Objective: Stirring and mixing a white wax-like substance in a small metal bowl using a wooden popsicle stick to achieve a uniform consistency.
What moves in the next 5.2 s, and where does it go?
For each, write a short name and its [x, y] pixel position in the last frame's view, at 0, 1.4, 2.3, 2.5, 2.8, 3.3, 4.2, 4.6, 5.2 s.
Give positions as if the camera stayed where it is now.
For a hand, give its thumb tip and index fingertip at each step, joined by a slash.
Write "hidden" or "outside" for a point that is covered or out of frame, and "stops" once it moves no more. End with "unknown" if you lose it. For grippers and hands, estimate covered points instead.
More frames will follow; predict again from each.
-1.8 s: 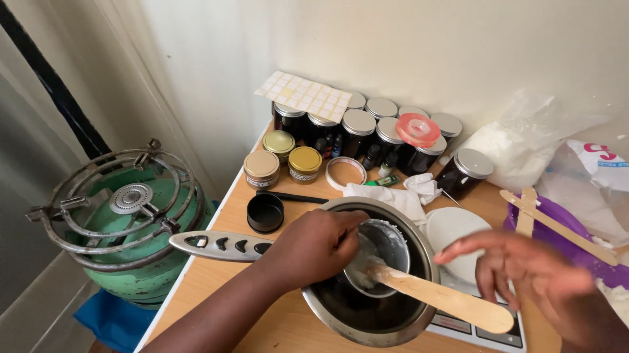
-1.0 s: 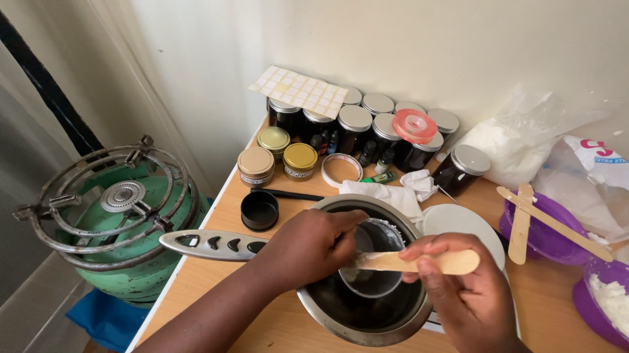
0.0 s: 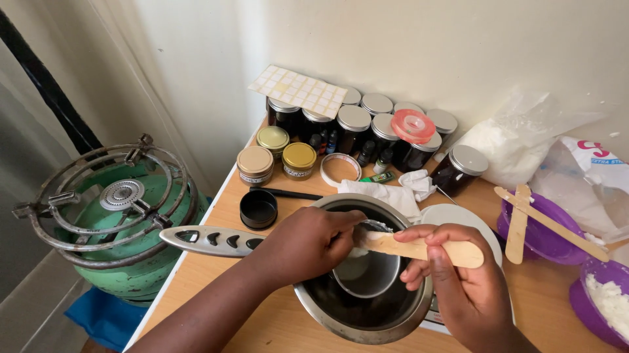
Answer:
wooden popsicle stick: [418, 247] [411, 252] [411, 254] [420, 254] [414, 253] [419, 255] [438, 238] [456, 233] [509, 227]
left hand: [346, 235]/[365, 226] [343, 230]/[358, 219] [341, 230]/[361, 216] [343, 230]/[361, 215] [342, 229]/[360, 213] [342, 230]/[361, 214] [346, 232]/[363, 216] [347, 239]/[372, 225] [344, 239]/[374, 227]
right hand: [437, 251]/[430, 247] [433, 244]/[425, 244] [433, 246]/[429, 245] [440, 246]/[430, 245] [430, 265]/[417, 254] [438, 253]/[424, 249] [468, 230]/[456, 222] [494, 217]/[490, 212] [558, 202]/[554, 200]

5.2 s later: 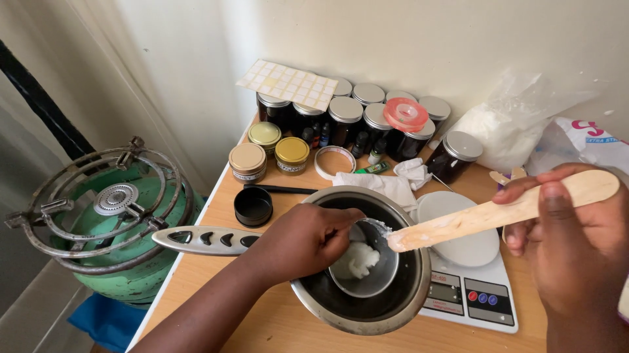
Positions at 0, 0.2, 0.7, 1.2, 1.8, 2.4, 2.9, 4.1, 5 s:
wooden popsicle stick: [502, 212] [517, 215] [481, 239] [450, 234] [415, 255] [407, 248] [431, 242] [415, 242] [419, 251]
left hand: [338, 233]/[367, 218] [338, 229]/[361, 218] [338, 224]/[335, 233] [340, 229]/[350, 233] [340, 224]/[355, 209] [341, 231]/[356, 219] [339, 232]/[358, 221] [338, 231]/[364, 218] [341, 226]/[362, 211]
right hand: [550, 184]/[546, 183] [589, 186]/[580, 183] [514, 223]/[519, 217] [481, 237]/[478, 225] [422, 253]/[443, 245] [421, 248]/[420, 239] [458, 230]/[453, 223] [431, 247]/[424, 238] [435, 250]/[421, 242]

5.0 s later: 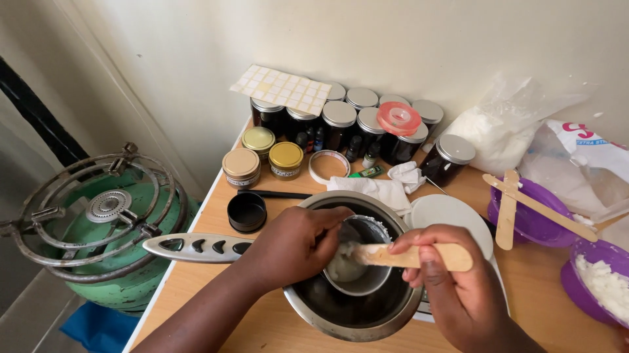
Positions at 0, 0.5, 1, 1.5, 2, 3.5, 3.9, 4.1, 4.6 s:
wooden popsicle stick: [411, 256] [403, 266] [392, 209] [384, 228] [398, 245] [423, 235] [387, 242] [407, 237] [391, 236]
right hand: [427, 255]/[413, 247] [419, 283]/[401, 273] [400, 188]/[401, 163] [393, 200]/[386, 170] [394, 229]/[396, 216] [437, 221]/[432, 213] [397, 231]/[389, 228] [420, 224]/[413, 216] [398, 224]/[392, 215]

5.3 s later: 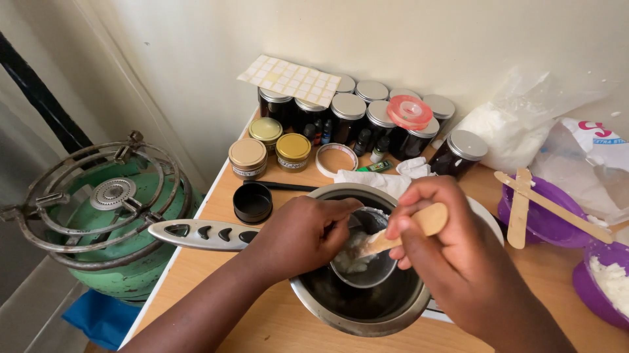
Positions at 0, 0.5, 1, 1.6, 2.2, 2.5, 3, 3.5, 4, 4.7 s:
wooden popsicle stick: [402, 231] [436, 225] [426, 228] [399, 219] [397, 219] [389, 235] [408, 224] [402, 226] [417, 223] [411, 222]
left hand: [340, 226]/[363, 212] [338, 226]/[362, 210] [339, 226]/[363, 212] [339, 222]/[340, 233] [342, 222]/[351, 228] [337, 225]/[361, 214] [338, 224]/[360, 207] [337, 225]/[362, 207] [339, 221]/[360, 206] [338, 223]/[355, 222]
right hand: [405, 222]/[403, 212] [446, 205]/[448, 195] [432, 213]/[430, 205] [399, 218]/[402, 208] [385, 221]/[405, 216] [386, 228]/[398, 227] [406, 211]/[421, 210] [399, 225]/[410, 220] [410, 210]/[426, 214] [401, 214]/[420, 217]

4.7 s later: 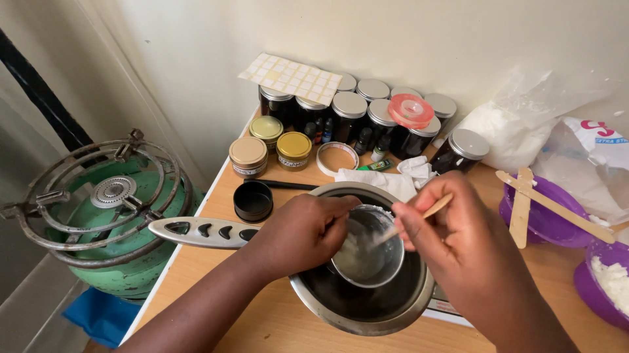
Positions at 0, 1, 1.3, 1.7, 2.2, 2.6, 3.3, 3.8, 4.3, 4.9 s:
wooden popsicle stick: [412, 221] [408, 229] [399, 236] [404, 226] [389, 239] [396, 238] [438, 220] [424, 206] [397, 224] [414, 215]
left hand: [338, 221]/[355, 220] [337, 226]/[340, 229] [341, 227]/[360, 212] [339, 227]/[349, 226] [340, 228]/[362, 210] [341, 227]/[359, 215] [338, 220]/[352, 217] [337, 224]/[335, 230] [340, 223]/[337, 229] [339, 223]/[359, 208]
right hand: [402, 213]/[420, 215] [393, 220]/[411, 221] [386, 226]/[405, 232] [396, 215]/[412, 216] [380, 232]/[399, 234] [386, 227]/[402, 233] [466, 184]/[450, 177] [452, 180]/[441, 180] [412, 207]/[393, 209] [424, 189]/[415, 195]

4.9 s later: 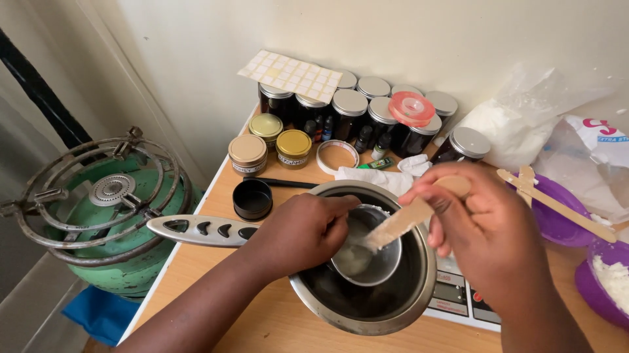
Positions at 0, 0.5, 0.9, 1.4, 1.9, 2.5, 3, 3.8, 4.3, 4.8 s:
wooden popsicle stick: [416, 214] [457, 186] [497, 182] [428, 201] [493, 186] [471, 215] [432, 205] [396, 209] [405, 228] [421, 247]
left hand: [339, 221]/[360, 207] [338, 226]/[358, 220] [335, 227]/[360, 225] [338, 225]/[365, 210] [334, 226]/[352, 226] [337, 217]/[343, 221] [336, 220]/[331, 229] [342, 221]/[355, 212] [338, 221]/[359, 207] [341, 221]/[359, 207]
right hand: [426, 187]/[417, 194] [491, 145]/[490, 158] [554, 133]/[536, 149] [453, 173]/[443, 175] [546, 148]/[544, 147] [503, 191]/[506, 189] [466, 183]/[451, 186] [411, 202]/[389, 204] [434, 192]/[428, 169] [496, 265]/[473, 220]

